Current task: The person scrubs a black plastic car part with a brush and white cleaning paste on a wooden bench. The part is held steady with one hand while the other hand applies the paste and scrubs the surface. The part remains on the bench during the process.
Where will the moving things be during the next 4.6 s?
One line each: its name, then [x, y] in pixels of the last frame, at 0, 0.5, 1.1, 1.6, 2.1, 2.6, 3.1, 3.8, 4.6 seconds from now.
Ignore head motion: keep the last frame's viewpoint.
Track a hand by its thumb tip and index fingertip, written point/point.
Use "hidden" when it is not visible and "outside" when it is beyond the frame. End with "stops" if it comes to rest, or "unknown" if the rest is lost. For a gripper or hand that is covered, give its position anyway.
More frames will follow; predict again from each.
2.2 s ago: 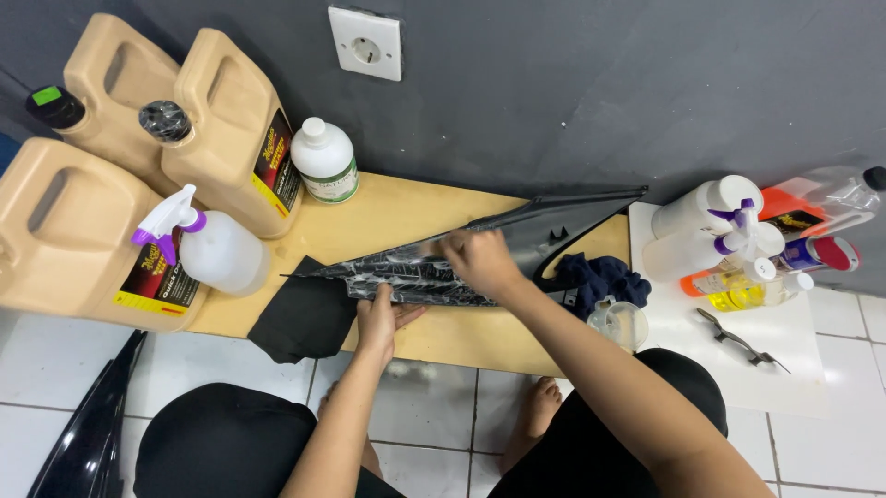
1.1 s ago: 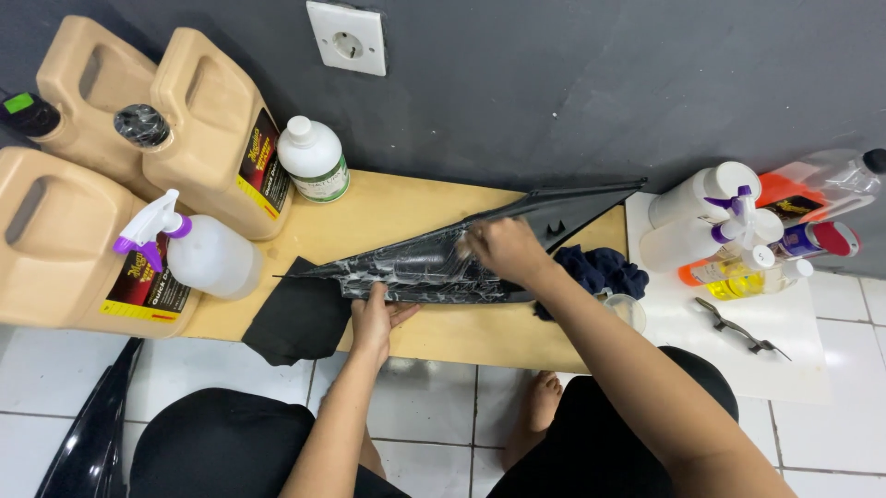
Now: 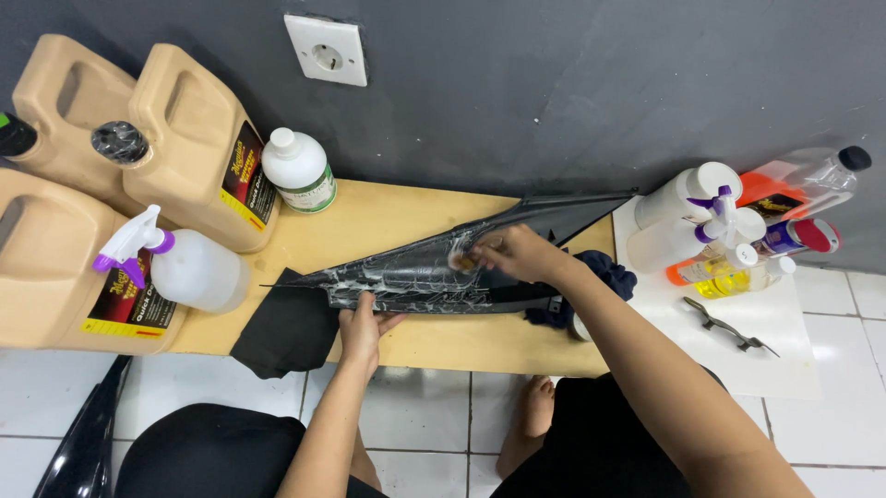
small wooden-handled brush: [473, 257] [472, 244] [505, 220] [472, 268] [479, 259] [459, 256] [340, 264] [304, 270] [339, 256]
left hand: [370, 292]/[369, 300] [371, 291]/[370, 299] [370, 291]/[369, 299] [373, 295]/[370, 301] [378, 292]/[382, 299] [383, 295]/[387, 298] [381, 282]/[380, 273] [377, 274]/[380, 265] [371, 279]/[367, 266]
right hand: [476, 251]/[473, 257] [474, 237]/[487, 251] [508, 220]/[509, 218] [471, 266]/[467, 274] [476, 250]/[486, 257] [459, 254]/[468, 265] [335, 258]/[337, 265] [308, 248]/[300, 266] [337, 240]/[336, 251]

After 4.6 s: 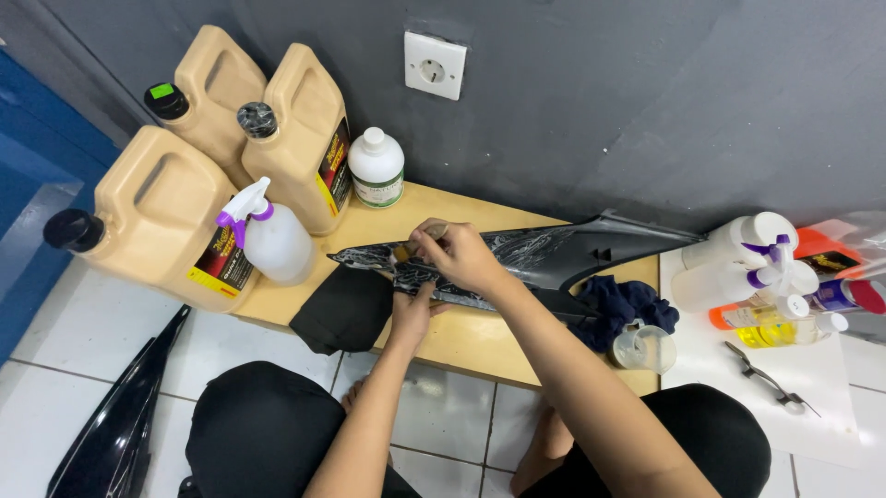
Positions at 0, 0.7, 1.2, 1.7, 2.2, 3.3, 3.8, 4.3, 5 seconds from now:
small wooden-handled brush: [414, 248] [475, 249] [488, 250] [500, 272] [489, 283] [541, 291] [531, 297] [525, 299] [545, 285]
left hand: [432, 275]/[426, 264] [432, 290]/[433, 287] [433, 291]/[431, 289] [435, 288]/[435, 291] [439, 281]/[442, 289] [417, 294]/[418, 297] stops
right hand: [415, 232]/[412, 243] [472, 243]/[468, 241] [493, 263]/[488, 259] [498, 265]/[493, 272] [489, 267]/[484, 280] [537, 276]/[535, 296] [529, 282]/[529, 304] [519, 292]/[524, 300] [545, 270]/[549, 283]

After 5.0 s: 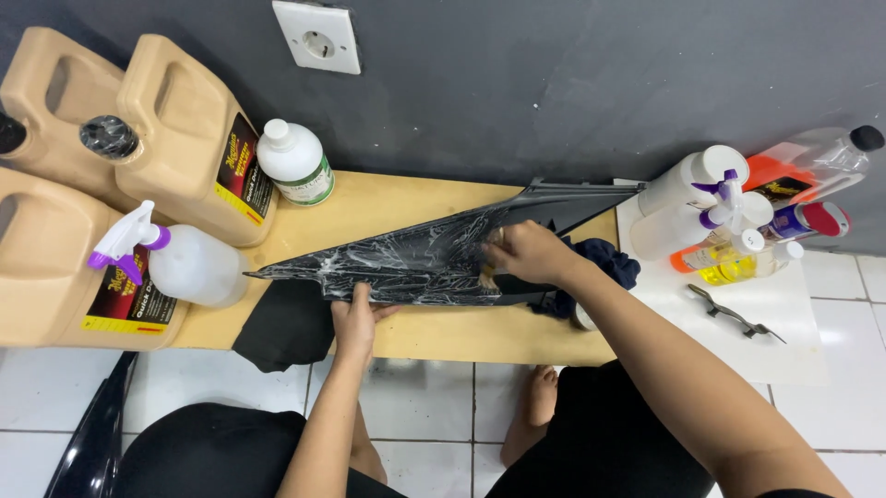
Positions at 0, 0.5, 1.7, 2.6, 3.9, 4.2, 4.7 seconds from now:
small wooden-handled brush: [490, 264] [462, 270] [444, 281] [438, 282] [424, 278] [416, 279] [394, 274]
right hand: [487, 248]/[494, 261] [465, 259]/[470, 271] [446, 267]/[440, 284] [448, 272]/[448, 293] [432, 270]/[433, 288] [423, 270]/[427, 284] [398, 267]/[400, 275]

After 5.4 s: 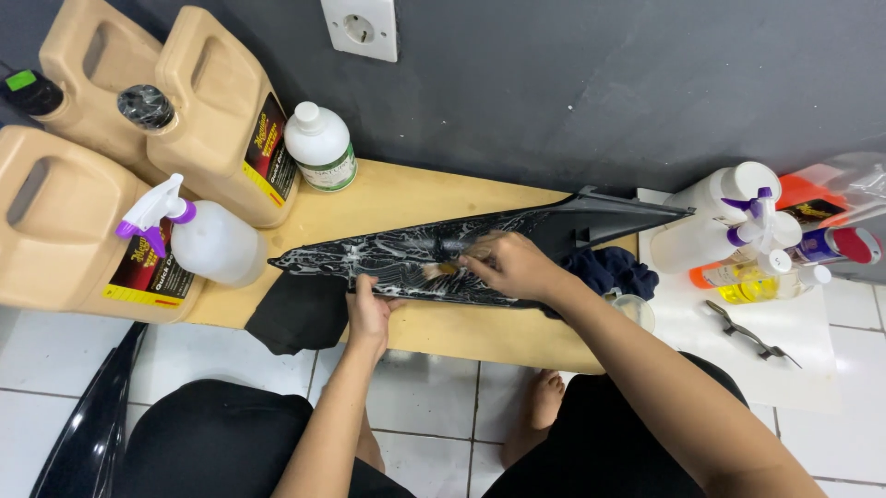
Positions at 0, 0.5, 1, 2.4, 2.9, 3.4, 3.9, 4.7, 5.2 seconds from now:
small wooden-handled brush: [453, 267] [478, 269] [498, 276] [533, 273] [536, 272] [493, 267] [468, 265] [471, 268] [462, 264]
left hand: [372, 284]/[380, 283] [368, 276]/[380, 275] [374, 285]/[381, 282] [363, 276]/[360, 282] [365, 278]/[360, 286] [364, 277]/[362, 285] [369, 280]/[367, 283] [371, 283]/[380, 284] [373, 280]/[378, 285]
right hand: [462, 257]/[471, 274] [490, 261]/[497, 276] [505, 265]/[511, 287] [532, 259]/[549, 279] [534, 258]/[549, 274] [492, 256]/[497, 265] [465, 259]/[469, 271] [477, 269]/[484, 274] [464, 263]/[474, 271]

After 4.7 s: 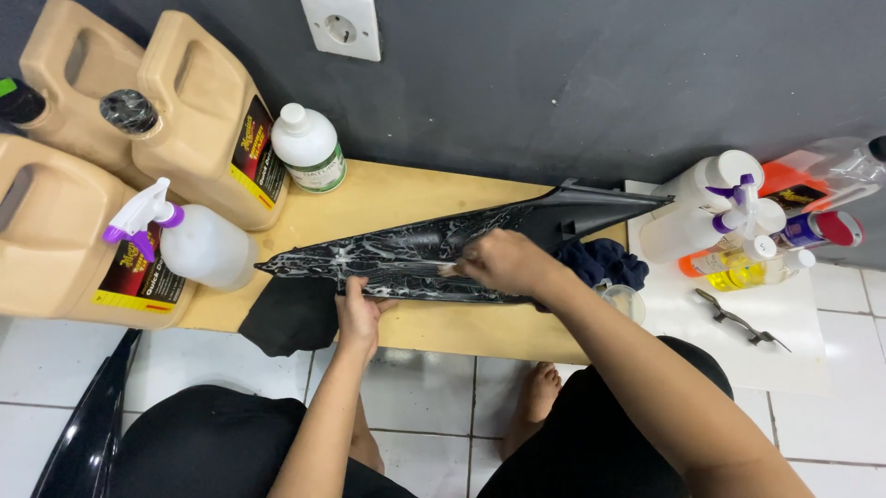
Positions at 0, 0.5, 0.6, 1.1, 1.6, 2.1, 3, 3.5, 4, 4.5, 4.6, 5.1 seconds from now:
small wooden-handled brush: [458, 266] [449, 262] [478, 259] [450, 256] [424, 272] [446, 270] [403, 284] [402, 281] [457, 259] [486, 259] [476, 268] [509, 255]
right hand: [465, 267]/[471, 271] [451, 261]/[462, 269] [473, 260]/[490, 268] [446, 256]/[461, 268] [419, 267]/[429, 286] [449, 261]/[449, 279] [412, 275]/[405, 276] [412, 276]/[403, 274] [448, 255]/[454, 270] [474, 258]/[496, 268] [473, 255]/[490, 271] [499, 249]/[525, 263]

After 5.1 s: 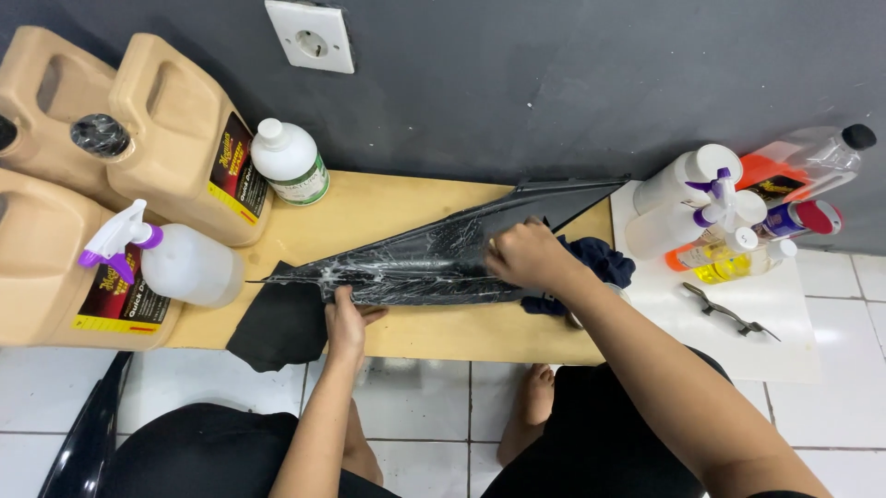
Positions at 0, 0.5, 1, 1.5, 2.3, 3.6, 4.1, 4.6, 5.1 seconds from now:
small wooden-handled brush: [493, 259] [500, 280] [498, 250] [456, 245] [434, 260] [412, 258] [400, 278] [394, 278] [376, 276]
left hand: [350, 286]/[352, 297] [349, 285]/[350, 300] [349, 290]/[352, 302] [352, 285]/[361, 293] [357, 286]/[369, 294] [355, 293]/[363, 293] [359, 295]/[369, 297] stops
right hand: [482, 253]/[509, 265] [490, 265]/[511, 280] [495, 250]/[502, 256] [458, 253]/[452, 248] [438, 276]/[437, 273] [427, 266]/[428, 261] [411, 282]/[414, 282] [407, 282]/[406, 283] [394, 280]/[391, 280]

